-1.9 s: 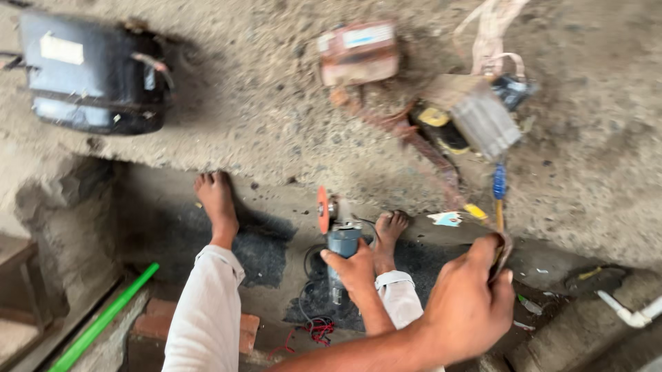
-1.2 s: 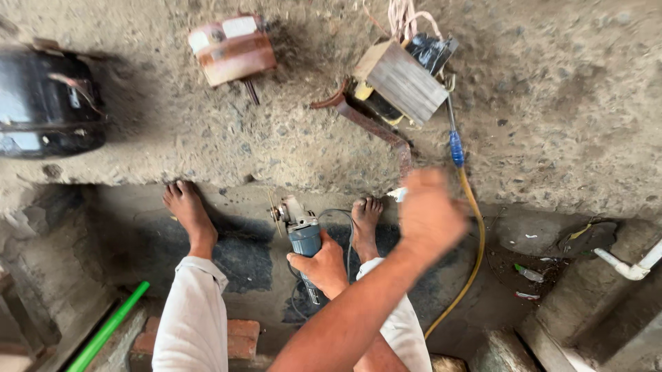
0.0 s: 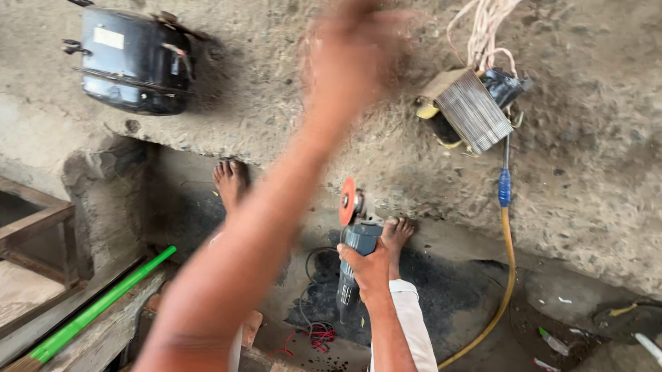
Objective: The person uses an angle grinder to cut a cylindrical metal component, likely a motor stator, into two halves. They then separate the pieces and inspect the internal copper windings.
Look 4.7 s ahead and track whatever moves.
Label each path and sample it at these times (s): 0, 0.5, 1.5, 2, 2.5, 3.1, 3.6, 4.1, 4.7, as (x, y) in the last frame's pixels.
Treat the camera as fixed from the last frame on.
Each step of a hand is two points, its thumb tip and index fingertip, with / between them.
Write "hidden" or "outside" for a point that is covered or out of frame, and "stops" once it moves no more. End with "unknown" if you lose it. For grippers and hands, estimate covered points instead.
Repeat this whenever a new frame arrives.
angle grinder with red disc: (357, 240) (383, 232) (367, 213) (351, 206) (351, 212) (354, 213) (355, 216) (356, 216) (362, 215)
pink cylindrical motor: (348, 44) (344, 43) (294, 115) (300, 126) (300, 127) (303, 127) (303, 128) (303, 127) (309, 125)
left hand: (322, 83)/(326, 76) (352, 80)/(354, 86) (308, 160)/(280, 96) (302, 164)/(297, 115) (302, 153)/(302, 116) (306, 152)/(307, 116) (308, 153)/(305, 113) (310, 150)/(304, 111) (314, 149)/(306, 107)
right hand: (342, 249)/(355, 236) (364, 236)/(373, 229) (344, 221)/(352, 217) (329, 214)/(336, 210) (329, 220)/(340, 213) (335, 222)/(343, 215) (336, 222)/(343, 215) (335, 222)/(345, 215) (343, 222)/(351, 217)

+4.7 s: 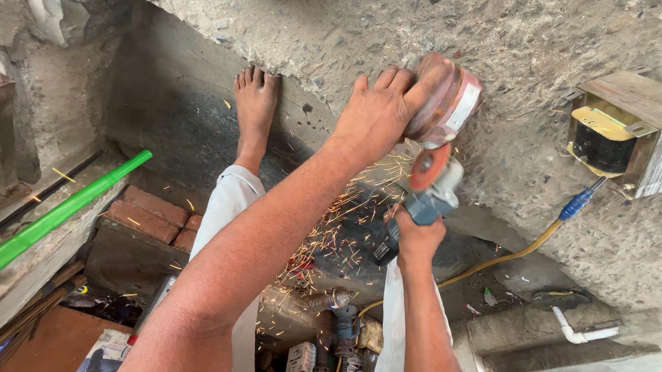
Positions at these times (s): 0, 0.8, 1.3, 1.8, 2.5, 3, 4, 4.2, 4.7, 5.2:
angle grinder with red disc: (422, 207) (443, 200) (435, 182) (435, 179) (437, 175) (435, 174) (436, 183) (438, 180) (438, 177) (441, 175)
pink cylindrical motor: (445, 101) (485, 66) (488, 66) (489, 66) (486, 64) (485, 65) (494, 6) (469, 39) (473, 46) (471, 48)
left hand: (410, 119)/(442, 62) (436, 99)/(517, 10) (437, 101)/(516, 15) (435, 100)/(511, 17) (439, 99)/(510, 17) (436, 104)/(508, 15) (452, 62)/outside (427, 89)/outside (420, 97)/outside (420, 99)/outside
right hand: (395, 207)/(405, 202) (417, 200)/(429, 194) (410, 185)/(420, 178) (408, 179)/(416, 173) (408, 173)/(421, 169) (408, 173)/(418, 169) (412, 182)/(432, 175) (413, 181)/(430, 174) (409, 178)/(420, 174) (410, 173)/(422, 166)

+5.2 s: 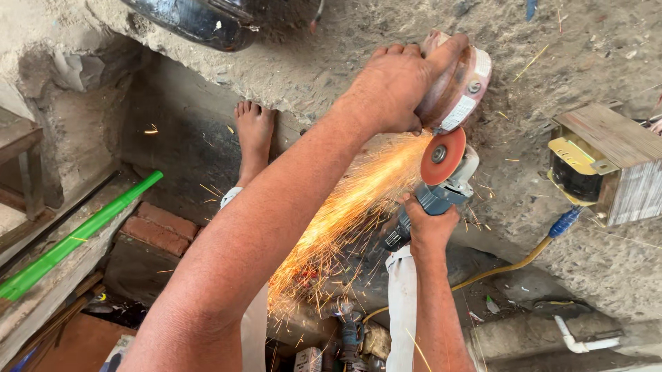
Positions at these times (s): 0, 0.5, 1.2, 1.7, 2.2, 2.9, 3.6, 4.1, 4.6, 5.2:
angle grinder with red disc: (435, 196) (421, 197) (428, 203) (412, 199) (416, 196) (416, 194) (416, 191) (423, 197) (427, 207) (425, 209)
pink cylindrical motor: (454, 85) (461, 79) (457, 51) (410, 88) (414, 91) (415, 93) (411, 92) (425, 73) (418, 66) (418, 66)
left hand: (411, 129)/(463, 33) (421, 124)/(469, 25) (428, 95)/(457, 13) (387, 131)/(419, 35) (392, 132)/(413, 35) (389, 131)/(411, 40) (389, 131)/(409, 37) (425, 90)/(425, 29) (357, 281)/(374, 228) (355, 261)/(375, 213)
right hand: (406, 195)/(418, 188) (399, 197)/(412, 192) (404, 202)/(416, 198) (390, 204)/(409, 193) (390, 200)/(400, 195) (391, 194)/(404, 190) (389, 192)/(406, 188) (397, 199)/(407, 195) (409, 205)/(408, 203) (413, 205)/(409, 201)

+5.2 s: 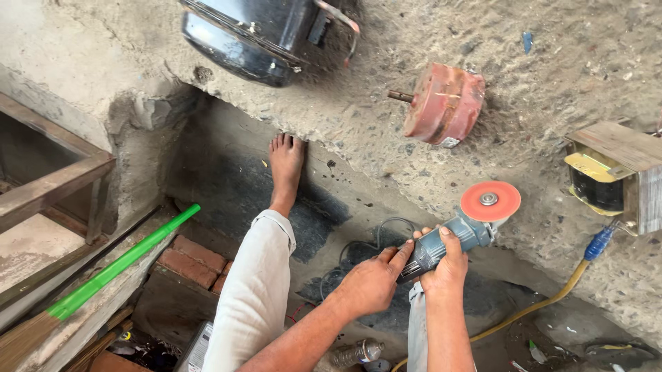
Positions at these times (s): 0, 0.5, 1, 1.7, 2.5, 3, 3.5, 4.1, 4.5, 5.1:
angle grinder with red disc: (455, 234) (451, 238) (470, 237) (468, 239) (516, 272) (507, 274) (474, 265) (466, 257) (461, 258) (461, 246)
pink cylindrical motor: (445, 104) (445, 104) (445, 104) (454, 102) (455, 134) (525, 2) hidden hidden hidden hidden
left hand: (389, 284)/(407, 236) (389, 280)/(406, 240) (374, 214)/(375, 205) (407, 111)/(409, 98) (447, 161)/(437, 173) (522, 34)/(505, 8) (434, 140)/(413, 154) (381, 228)/(374, 230) (305, 144)/(304, 138) (301, 133)/(292, 124)
right hand: (443, 230)/(439, 227) (437, 232)/(438, 228) (445, 234)/(450, 228) (447, 235)/(481, 237) (503, 266)/(501, 255) (495, 266)/(493, 254) (459, 256)/(463, 248) (452, 250)/(455, 243) (452, 249)/(454, 242) (442, 239)/(443, 233)

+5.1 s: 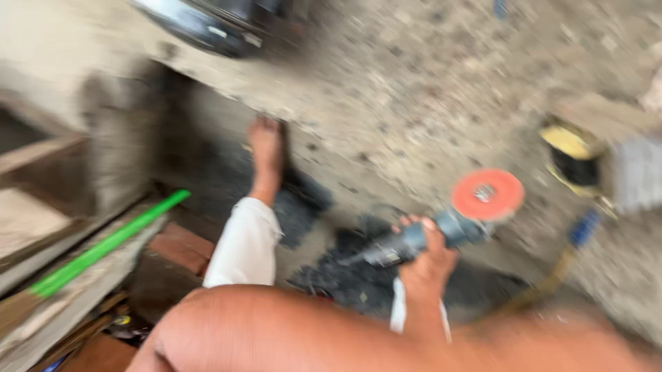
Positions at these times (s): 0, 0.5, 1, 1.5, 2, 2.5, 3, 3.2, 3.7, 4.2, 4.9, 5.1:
angle grinder with red disc: (443, 229) (464, 247) (507, 279) (559, 305) (568, 321) (529, 298) (521, 294) (545, 310) (579, 313) (521, 296) (385, 71) (381, 77)
black compressor: (212, 21) (212, 21) (212, 21) (212, 21) (212, 21) outside outside outside outside stops
left hand: (276, 118)/(267, 109) (368, 251)/(379, 221) (404, 301)/(416, 261) (484, 257)/(498, 241) (543, 114)/(549, 95) outside unknown
right hand: (422, 223)/(425, 217) (434, 238)/(438, 230) (480, 264)/(475, 247) (525, 281)/(514, 260) (542, 292)/(524, 276) (507, 273)/(498, 258) (492, 272)/(489, 254) (513, 285)/(503, 264) (538, 287)/(525, 270) (488, 271)/(480, 253) (417, 238)/(424, 215) (413, 231)/(442, 208)

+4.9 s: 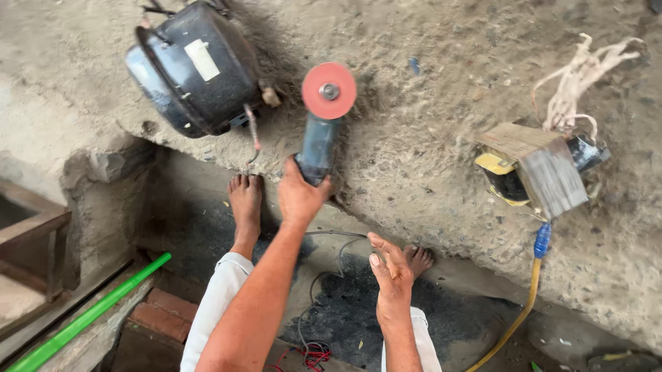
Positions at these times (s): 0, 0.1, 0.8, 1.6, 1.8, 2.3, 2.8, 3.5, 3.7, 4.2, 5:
pink cylindrical motor: hidden hidden hidden hidden hidden outside outside (415, 134) (401, 181) (405, 167) (492, 193)
left hand: (328, 177)/(296, 159) (326, 174)/(292, 162) (318, 226)/(293, 199) (271, 197)/(264, 188) (329, 297)/(326, 272) (345, 297)/(340, 274) (346, 292)/(341, 267) (339, 281)/(335, 260) (343, 288)/(341, 263) (346, 298)/(343, 276) (349, 293)/(345, 272)
right hand: (370, 256)/(376, 238) (365, 251)/(386, 229) (361, 249)/(377, 226) (355, 259)/(365, 254) (339, 254)/(349, 250) (394, 241)/(403, 240) outside (434, 130)/(454, 123) (415, 176)/(440, 163) (385, 164)/(437, 142) (431, 198)/(502, 153)

